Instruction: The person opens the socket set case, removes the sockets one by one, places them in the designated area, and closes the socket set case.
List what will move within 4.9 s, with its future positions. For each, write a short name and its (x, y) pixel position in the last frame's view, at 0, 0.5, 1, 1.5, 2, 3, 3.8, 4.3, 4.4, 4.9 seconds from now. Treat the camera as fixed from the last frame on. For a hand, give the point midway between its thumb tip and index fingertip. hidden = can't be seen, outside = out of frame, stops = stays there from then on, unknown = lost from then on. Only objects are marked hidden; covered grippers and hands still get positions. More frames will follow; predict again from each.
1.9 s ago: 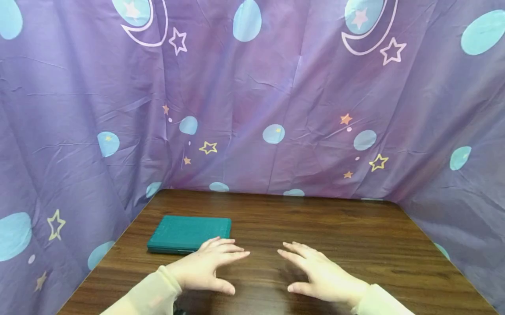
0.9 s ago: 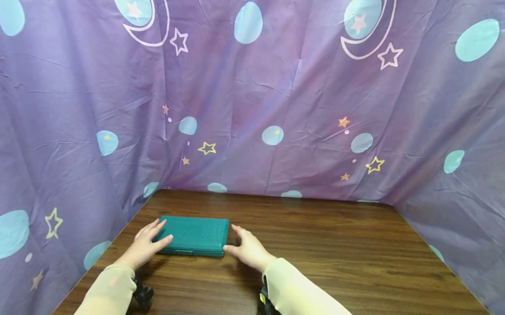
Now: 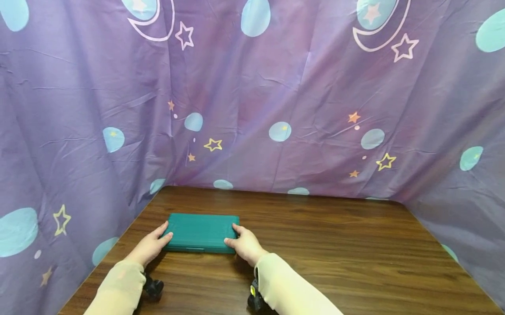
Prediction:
teal socket set case: (202, 233) (224, 234) (251, 237) (267, 239) (274, 240) stops
left hand: (180, 226) (203, 228) (230, 230) (245, 231) (251, 232) (267, 245) stops
right hand: (236, 230) (260, 232) (288, 235) (304, 238) (311, 239) (315, 239) (284, 257) (284, 257) (283, 256) (279, 252)

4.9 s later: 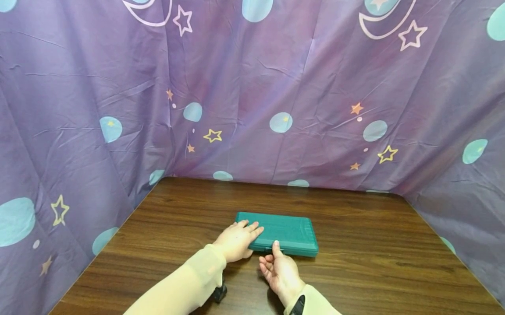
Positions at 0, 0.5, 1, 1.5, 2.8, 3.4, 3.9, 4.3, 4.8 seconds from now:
left hand: (265, 237) (266, 237) (265, 240) (268, 238) (267, 231) (268, 232) (267, 232) (261, 239) (255, 265)
right hand: (279, 244) (282, 245) (280, 251) (279, 251) (295, 233) (297, 237) (299, 234) (300, 232) (300, 229)

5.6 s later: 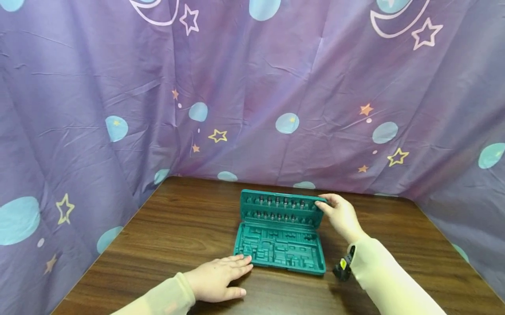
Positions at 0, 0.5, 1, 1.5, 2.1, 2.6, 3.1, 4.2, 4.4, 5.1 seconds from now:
teal socket set case: (281, 234) (281, 232) (279, 234) (278, 237) (278, 239) (278, 240) (277, 242) stops
left hand: (257, 275) (256, 277) (256, 280) (256, 282) (258, 269) (263, 258) unknown
right hand: (321, 200) (321, 216) (318, 221) (317, 223) (317, 225) (317, 225) (316, 227) (298, 215) stops

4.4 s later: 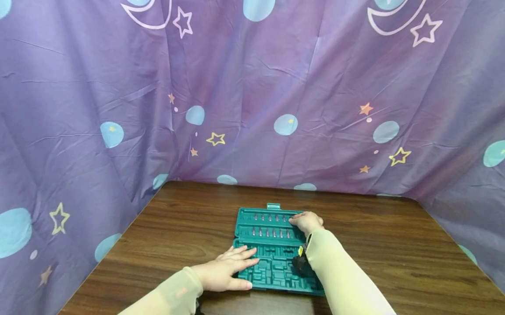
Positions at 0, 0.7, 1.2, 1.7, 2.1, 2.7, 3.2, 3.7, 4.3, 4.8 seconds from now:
small silver bit socket: (291, 220) (290, 218) (291, 216) (292, 215) (298, 211) (317, 217) (322, 226) stops
right hand: (298, 219) (297, 218) (297, 218) (298, 217) (303, 213) (324, 218) (327, 226) (327, 227) (324, 217) (295, 211)

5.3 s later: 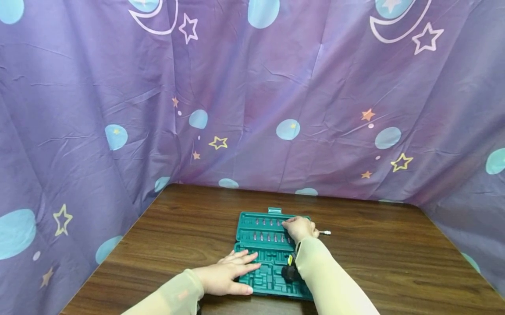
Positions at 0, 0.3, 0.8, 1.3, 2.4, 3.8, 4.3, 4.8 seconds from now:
small silver bit socket: (285, 223) (285, 223) (285, 224) (286, 221) (291, 212) (323, 235) stops
right hand: (291, 221) (291, 221) (291, 222) (291, 221) (296, 213) (331, 235) stops

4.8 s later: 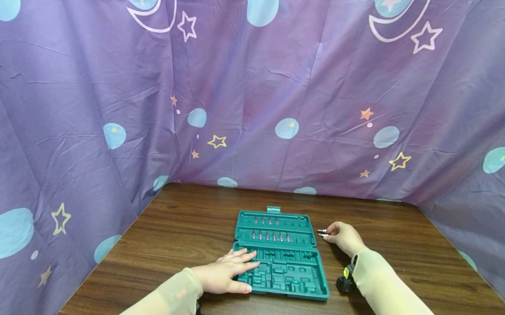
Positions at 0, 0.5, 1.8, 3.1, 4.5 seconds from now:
small silver bit socket: (277, 222) (277, 222) (277, 222) (276, 222) (291, 216)
right hand: (331, 234) (322, 221) (283, 220) (283, 219) (298, 218)

